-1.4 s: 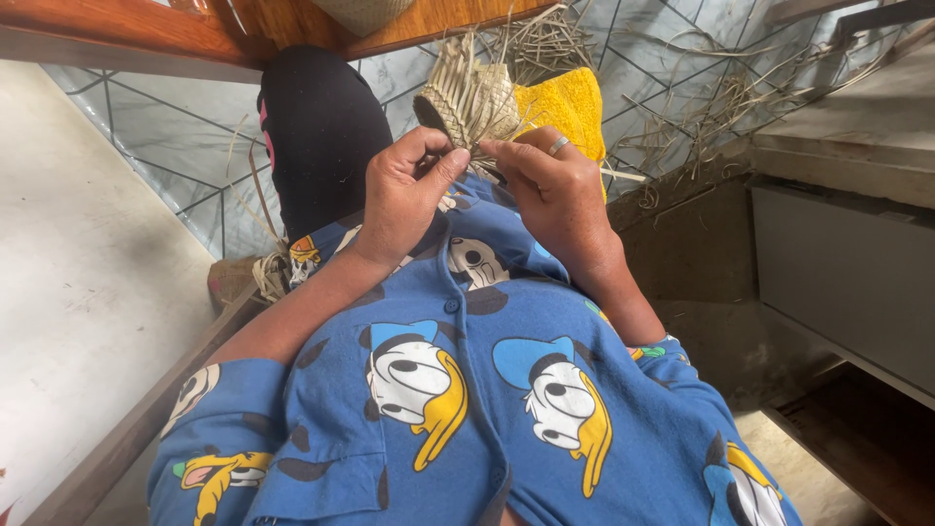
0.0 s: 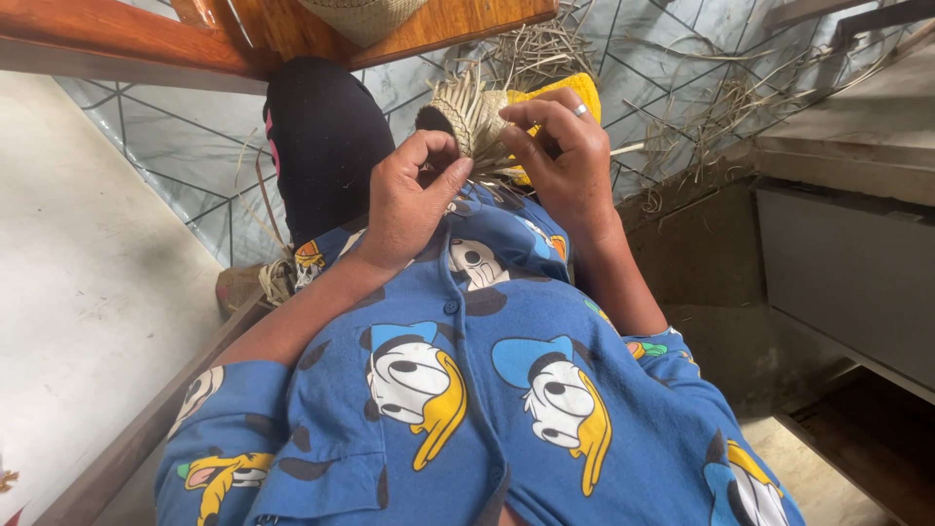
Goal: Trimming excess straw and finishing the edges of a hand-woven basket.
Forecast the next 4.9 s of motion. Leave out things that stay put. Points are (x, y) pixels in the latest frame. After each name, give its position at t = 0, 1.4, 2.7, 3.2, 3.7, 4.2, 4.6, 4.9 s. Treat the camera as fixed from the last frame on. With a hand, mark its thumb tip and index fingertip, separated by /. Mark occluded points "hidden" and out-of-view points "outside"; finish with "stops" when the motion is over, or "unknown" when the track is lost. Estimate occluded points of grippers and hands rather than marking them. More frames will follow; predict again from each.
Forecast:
small unfinished woven straw basket: (467, 120) (473, 115) (463, 123) (469, 125) (473, 113) (444, 114) (354, 129) (369, 169)
left hand: (468, 161)/(460, 162) (461, 155)/(456, 147) (458, 153)/(456, 152) (447, 153)/(442, 115) (454, 154)/(459, 142) (417, 143)/(414, 138) (327, 153)/(320, 151) (346, 186)/(343, 182)
right hand: (507, 128)/(504, 116) (530, 133)/(535, 128) (504, 162)/(509, 162) (472, 207)/(475, 214) (459, 217)/(455, 226) (610, 7)/(598, 27) (447, 34)/outside (462, 20)/outside

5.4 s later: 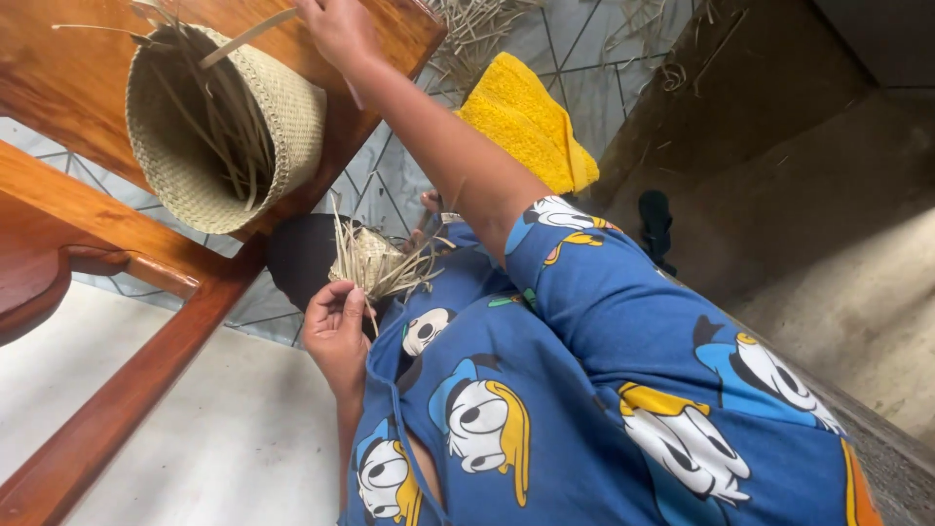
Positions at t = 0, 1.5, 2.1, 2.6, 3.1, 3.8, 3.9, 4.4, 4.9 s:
small unfinished woven straw basket: (368, 263) (367, 262) (339, 261) (314, 259) (327, 258) (328, 266) (325, 263) (355, 238) (380, 219)
thin pink-handled tool: hidden (334, 104) (338, 76) (367, 133) hidden hidden hidden hidden hidden
left hand: (358, 290)/(352, 284) (356, 289)/(348, 278) (339, 294)/(342, 286) (329, 292)/(308, 277) (334, 293)/(311, 274) (341, 291)/(322, 276) (337, 291)/(325, 278) (365, 265)/(356, 267) (363, 259)/(361, 261)
right hand: outside (351, 45)/(336, 79) (340, 76)/(347, 61) (345, 100)/(328, 93) (339, 160)/(368, 162) (331, 274)/(335, 266) (331, 276)/(336, 267) (357, 272)/(349, 272) (369, 287)/(370, 288)

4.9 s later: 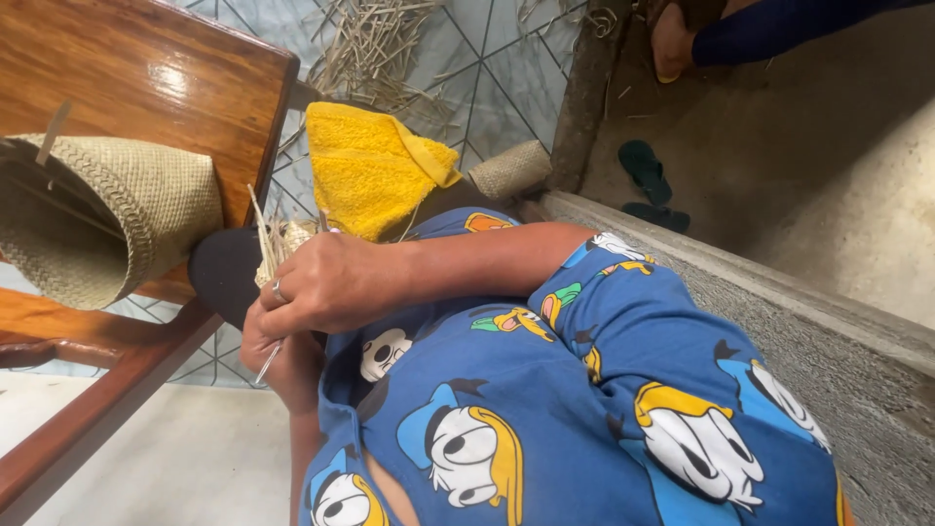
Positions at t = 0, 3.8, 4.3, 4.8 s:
small unfinished woven straw basket: (285, 248) (276, 322) (255, 375) (196, 306)
left hand: (296, 294)/(294, 296) (256, 374)/(240, 365) (242, 423)/(228, 421) (223, 340)/(188, 327)

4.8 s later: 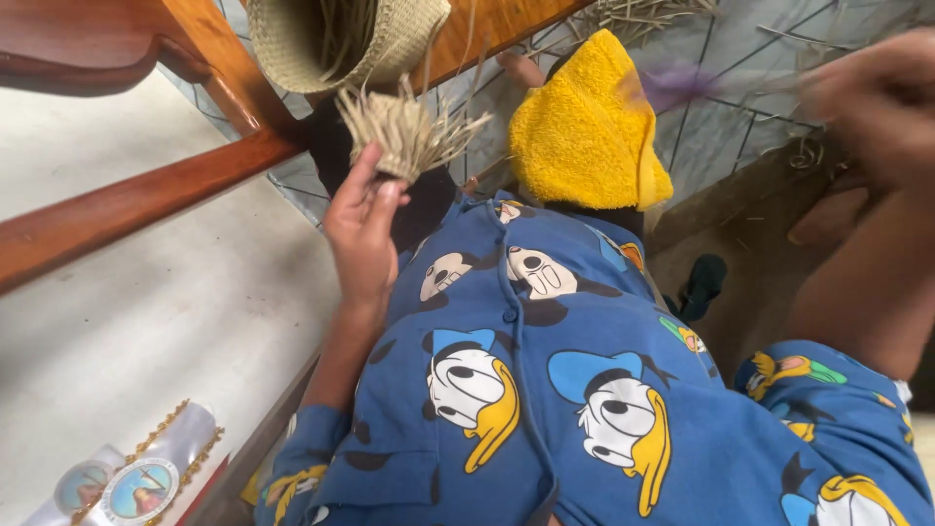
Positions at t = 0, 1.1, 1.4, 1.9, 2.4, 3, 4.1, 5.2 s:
small unfinished woven straw basket: (394, 139) (439, 102) (457, 115) (483, 123) (482, 112) (481, 110) (482, 117) (477, 132)
purple-handled scissors: (687, 85) (481, 149) (523, 161) (521, 203) (552, 196) (556, 193) (549, 188) (526, 174)
left hand: (394, 185)/(370, 148) (391, 152)/(423, 122) (423, 141)/(436, 122) (466, 147)/(461, 133) (471, 156)/(458, 126) (479, 156)/(465, 134) (475, 173)/(463, 145) (482, 174)/(436, 113)
right hand: (812, 90)/(808, 88) (501, 195)/(488, 133) (537, 209)/(535, 159) (558, 232)/(532, 191) (585, 236)/(564, 181) (588, 241)/(572, 184) (580, 223)/(564, 165) (542, 204)/(548, 170)

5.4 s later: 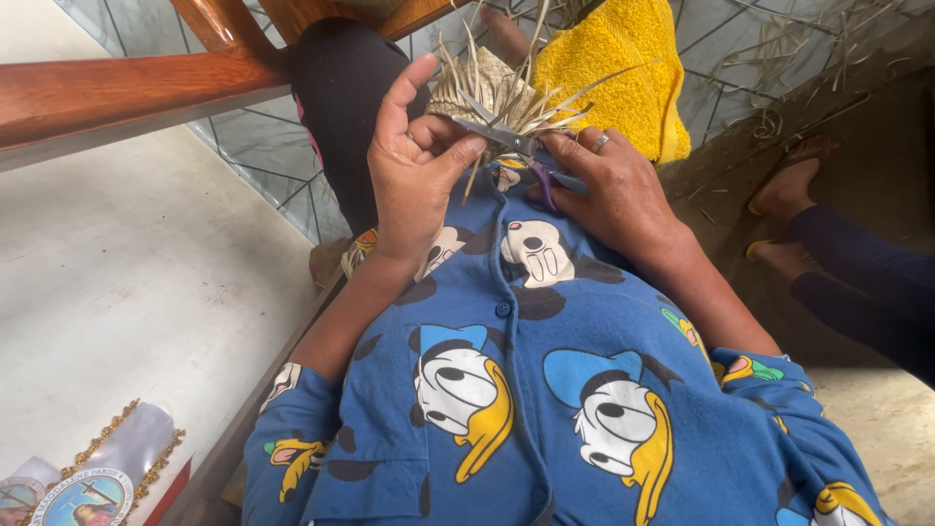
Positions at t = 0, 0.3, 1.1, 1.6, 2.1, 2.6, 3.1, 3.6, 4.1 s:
small unfinished woven straw basket: (479, 94) (482, 90) outside outside outside (356, 67) (490, 141) (438, 71) (463, 85)
purple-handled scissors: (523, 145) (524, 141) (582, 5) outside outside outside outside outside outside
left hand: (482, 138)/(430, 60) (484, 131)/(433, 51) (461, 64)/(435, 15) (470, 31)/outside (455, 25)/(474, 7) (292, 149)/(286, 131) (403, 162)/(413, 152) (349, 3)/outside (388, 59)/(400, 27)
right hand: (531, 187)/(538, 140) (532, 182)/(538, 135) (567, 45)/(567, 30) (573, 7)/outside outside outside outside outside (620, 4)/outside

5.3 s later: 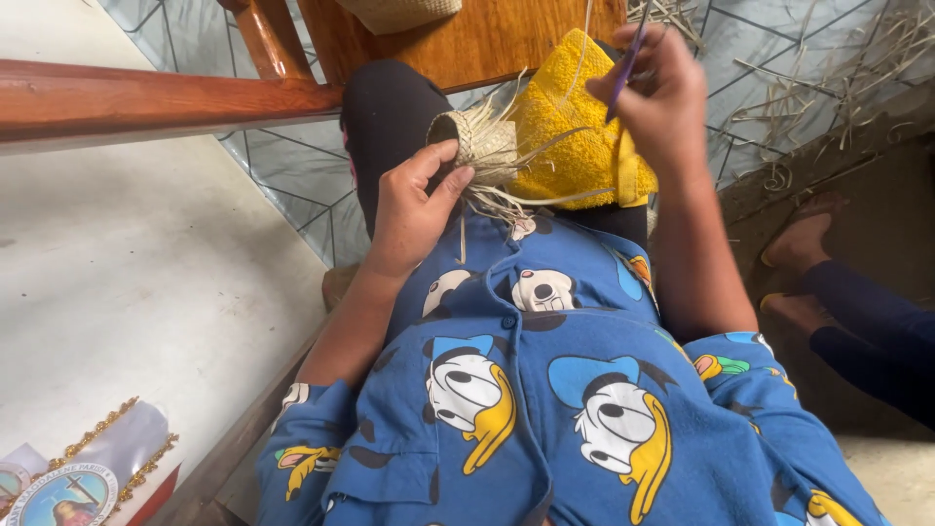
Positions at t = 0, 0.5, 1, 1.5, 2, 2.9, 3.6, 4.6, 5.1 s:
small unfinished woven straw basket: (476, 146) (484, 131) (457, 101) (450, 91) (459, 97) (465, 118) (471, 113) (468, 113) (463, 110)
purple-handled scissors: (628, 61) outside outside outside outside outside outside hidden hidden
thin pink-handled tool: (617, 158) hidden hidden hidden hidden hidden hidden (606, 106) (607, 106)
left hand: (469, 171)/(460, 145) (456, 155)/(467, 137) (457, 160)/(436, 125) (460, 148)/(450, 116) (470, 155)/(460, 117) (464, 167)/(454, 135) (465, 167)/(450, 129) (480, 163)/(469, 127) (476, 160)/(463, 124)
right hand: (590, 83)/(616, 45) (590, 6)/(592, 4) outside (511, 191)/(495, 175) (526, 161)/(498, 138) (522, 163)/(488, 156) (530, 161)/(492, 158) (510, 121)/(476, 123) (490, 135)/(481, 139)

